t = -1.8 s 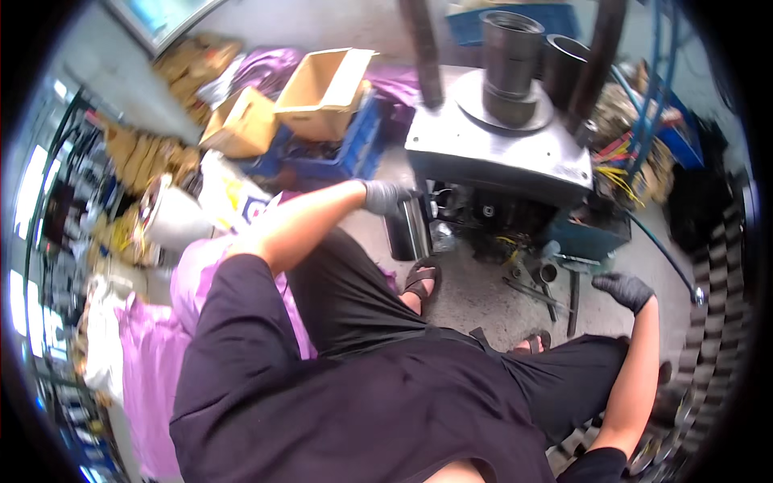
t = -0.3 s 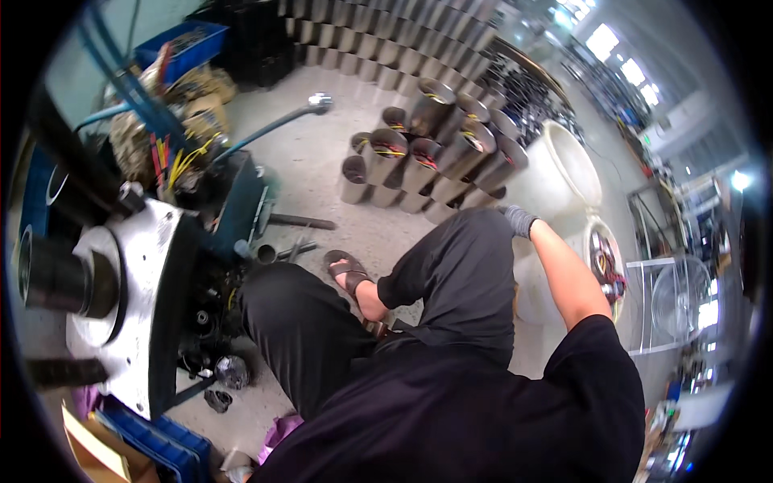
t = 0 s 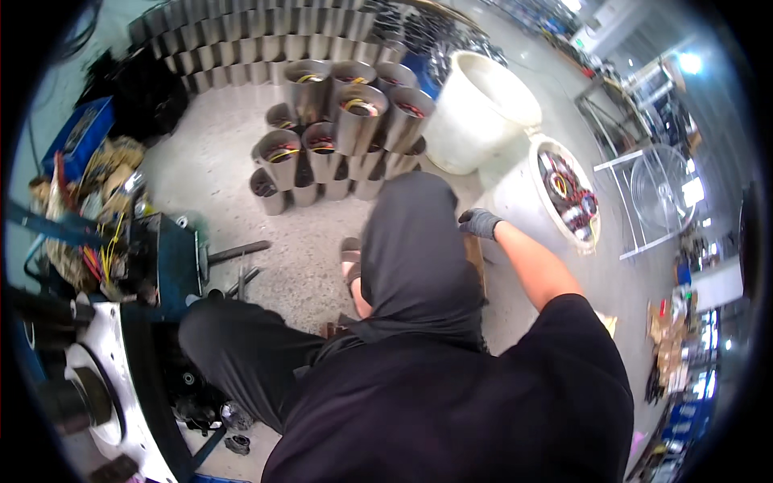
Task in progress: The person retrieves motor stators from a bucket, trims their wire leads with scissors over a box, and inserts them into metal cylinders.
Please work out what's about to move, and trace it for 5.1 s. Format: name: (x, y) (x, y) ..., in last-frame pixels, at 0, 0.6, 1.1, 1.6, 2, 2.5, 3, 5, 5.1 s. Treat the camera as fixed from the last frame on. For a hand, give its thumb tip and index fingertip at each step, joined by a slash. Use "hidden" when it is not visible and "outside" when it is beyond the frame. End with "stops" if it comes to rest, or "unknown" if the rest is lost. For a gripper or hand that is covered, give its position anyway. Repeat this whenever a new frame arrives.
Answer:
cardboard box of wire clippings: (475, 260) (428, 267) (428, 226) (402, 223) stops
black-handled scissors: hidden (440, 295) (433, 243) (451, 234) (537, 196) (584, 155) (596, 194) (408, 183) (405, 184)
motor stator with wire leads: hidden (561, 190) (561, 190) (561, 190) (561, 190) (561, 190) (561, 190) (410, 215) (407, 215)
left hand: (226, 411)/(224, 409) (213, 372)/(211, 364) (143, 197)/(147, 195) (305, 210)/(301, 206) (358, 198)/(354, 191) (378, 180)/(370, 177) (379, 227)/(375, 217) (402, 219)/(390, 192) (400, 225)/(387, 198)
right hand: (461, 228)/(461, 222) (463, 288)/(465, 293) (436, 254)/(434, 237) (454, 243)/(457, 238) (536, 212)/(530, 191) (579, 160)/(585, 142) (584, 202)/(593, 202) (409, 198)/(420, 183) (408, 202)/(418, 188)

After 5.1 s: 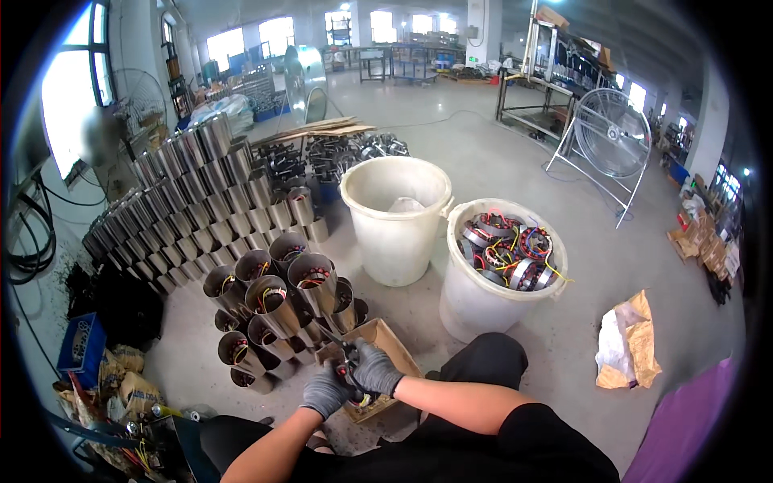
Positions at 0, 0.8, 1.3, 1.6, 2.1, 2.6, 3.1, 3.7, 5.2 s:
black-handled scissors: (342, 347) (389, 366) (373, 347) (360, 363) (352, 365) (352, 366) (358, 374) stops
motor stator with wire leads: (350, 377) (358, 377) (314, 375) (319, 379) (327, 379) (333, 376) (333, 376) (330, 380) (341, 387)
left hand: (355, 381)/(335, 362) (312, 357)/(331, 363) (314, 363)/(324, 359) (312, 366)/(322, 359) (321, 371)/(332, 368) (325, 368)/(338, 371) (323, 367)/(333, 364) (326, 369)/(335, 367) (338, 379)/(345, 378)
right hand: (346, 365)/(351, 347) (372, 374)/(379, 362) (364, 354)/(368, 353) (357, 368)/(356, 369) (352, 371)/(346, 376) (352, 367)/(343, 375) (358, 380)/(354, 390) (365, 381)/(361, 379) (363, 383)/(361, 389)

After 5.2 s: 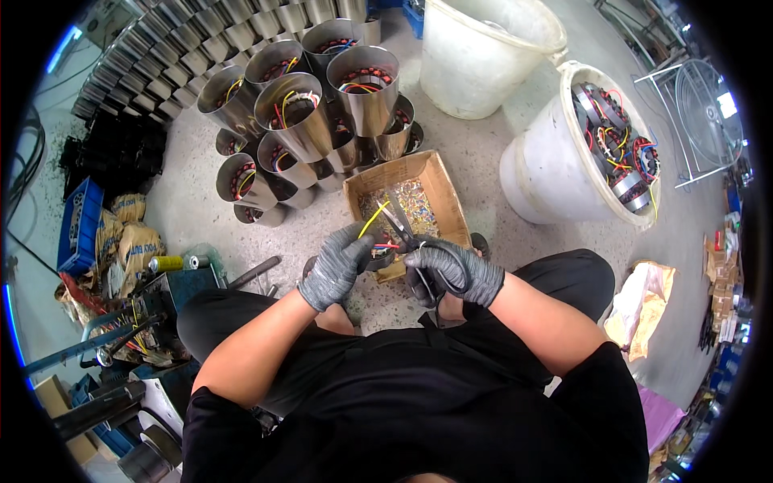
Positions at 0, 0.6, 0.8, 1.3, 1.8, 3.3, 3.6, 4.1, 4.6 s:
black-handled scissors: (409, 239) (412, 244) (422, 234) (505, 156) (491, 140) (651, 135) (642, 154) (649, 169) (581, 144)
motor stator with wire leads: (376, 252) (372, 251) (359, 250) (169, 255) (237, 370) hidden hidden hidden hidden
motor stator with wire leads: hidden hidden hidden hidden hidden hidden hidden (624, 185) (543, 149)
left hand: (372, 239)/(379, 235) (369, 235)/(376, 232) (352, 226)/(356, 225) (138, 260)/(153, 257) (229, 361)/(233, 356) (148, 256)/(149, 246) (199, 152)/(225, 144) (369, 196)/(377, 196) (384, 198)/(387, 186)
right hand: (408, 253)/(401, 258) (412, 262)/(399, 262) (413, 243)/(412, 252) (498, 158)/(475, 142) (492, 132)/(469, 130) (630, 140)/(642, 132) (632, 169)/(647, 166) (629, 163)/(633, 160) (573, 117)/(553, 111)

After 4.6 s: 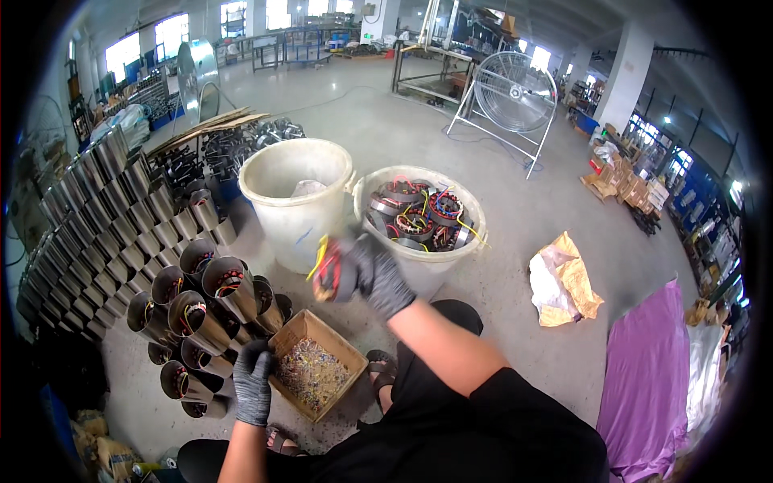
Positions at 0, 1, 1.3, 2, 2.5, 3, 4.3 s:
black-handled scissors: (356, 251) (305, 353) (298, 350) (295, 353) (299, 328) (286, 347) (309, 337)
motor stator with wire leads: (335, 273) (300, 379) (304, 386) (297, 386) (303, 370) (285, 393) (294, 390)
left hand: (266, 355)/(267, 348) (291, 376)/(282, 373) (290, 374)/(279, 368) (280, 375)/(278, 367) (254, 364)/(258, 363) (270, 377)/(274, 379) (290, 375)/(294, 375)
right hand: (336, 242)/(331, 244) (290, 361)/(289, 361) (285, 362)/(287, 360) (288, 358)/(286, 363) (294, 348)/(289, 351) (284, 370)/(282, 357) (294, 347)/(299, 335)

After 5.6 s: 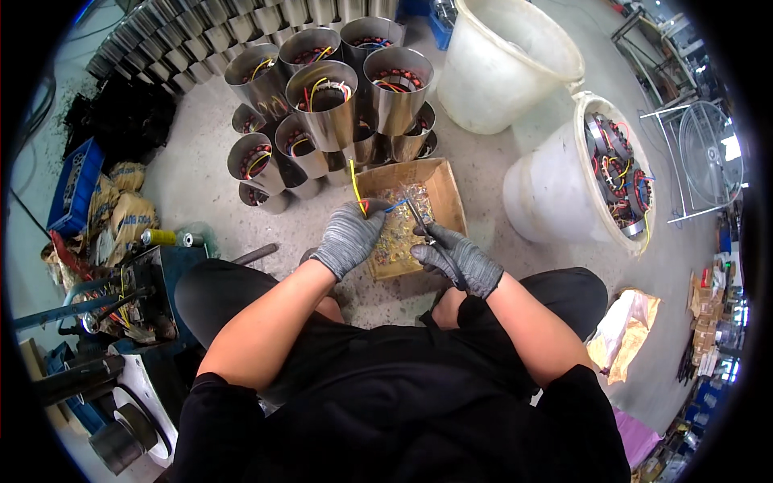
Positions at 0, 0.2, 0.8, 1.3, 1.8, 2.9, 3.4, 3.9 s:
black-handled scissors: (429, 238) (425, 236) (428, 244) (407, 209) (446, 206) (421, 243) (427, 245) (435, 239)
motor stator with wire leads: (366, 233) (375, 240) (369, 242) (385, 251) (387, 241) (367, 240) (367, 242) (377, 249)
left hand: (381, 211)/(385, 210) (387, 219)/(392, 216) (385, 230)/(387, 227) (395, 251)/(389, 246) (399, 220)/(402, 219) (391, 221)/(389, 226) (392, 228)/(388, 232) (390, 244)/(381, 242)
right hand: (414, 252)/(414, 233) (411, 250)/(413, 241) (419, 259)/(416, 253) (401, 227)/(412, 206) (428, 209)/(432, 197) (414, 255)/(411, 248) (416, 265)/(412, 253) (421, 255)/(416, 236)

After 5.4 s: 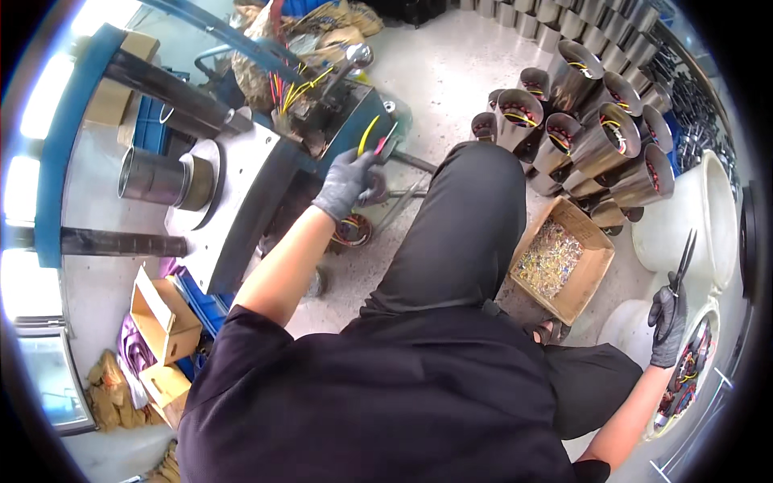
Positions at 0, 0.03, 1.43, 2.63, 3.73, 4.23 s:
black-handled scissors: (676, 284) (677, 284) (706, 305) (699, 409) (610, 272) (615, 275)
motor stator with wire leads: hidden hidden hidden (699, 391) (592, 228) (595, 263)
left hand: (379, 151)/(384, 158) (368, 165)/(373, 172) (495, 76)/(499, 73) (609, 268)/(608, 264) (597, 227)/(598, 216) (584, 294)/(597, 271)
right hand: (667, 286)/(670, 273) (666, 288)/(669, 274) (699, 303)/(702, 311) (699, 387)/(703, 393) (606, 256)/(608, 253) (621, 270)/(598, 250)

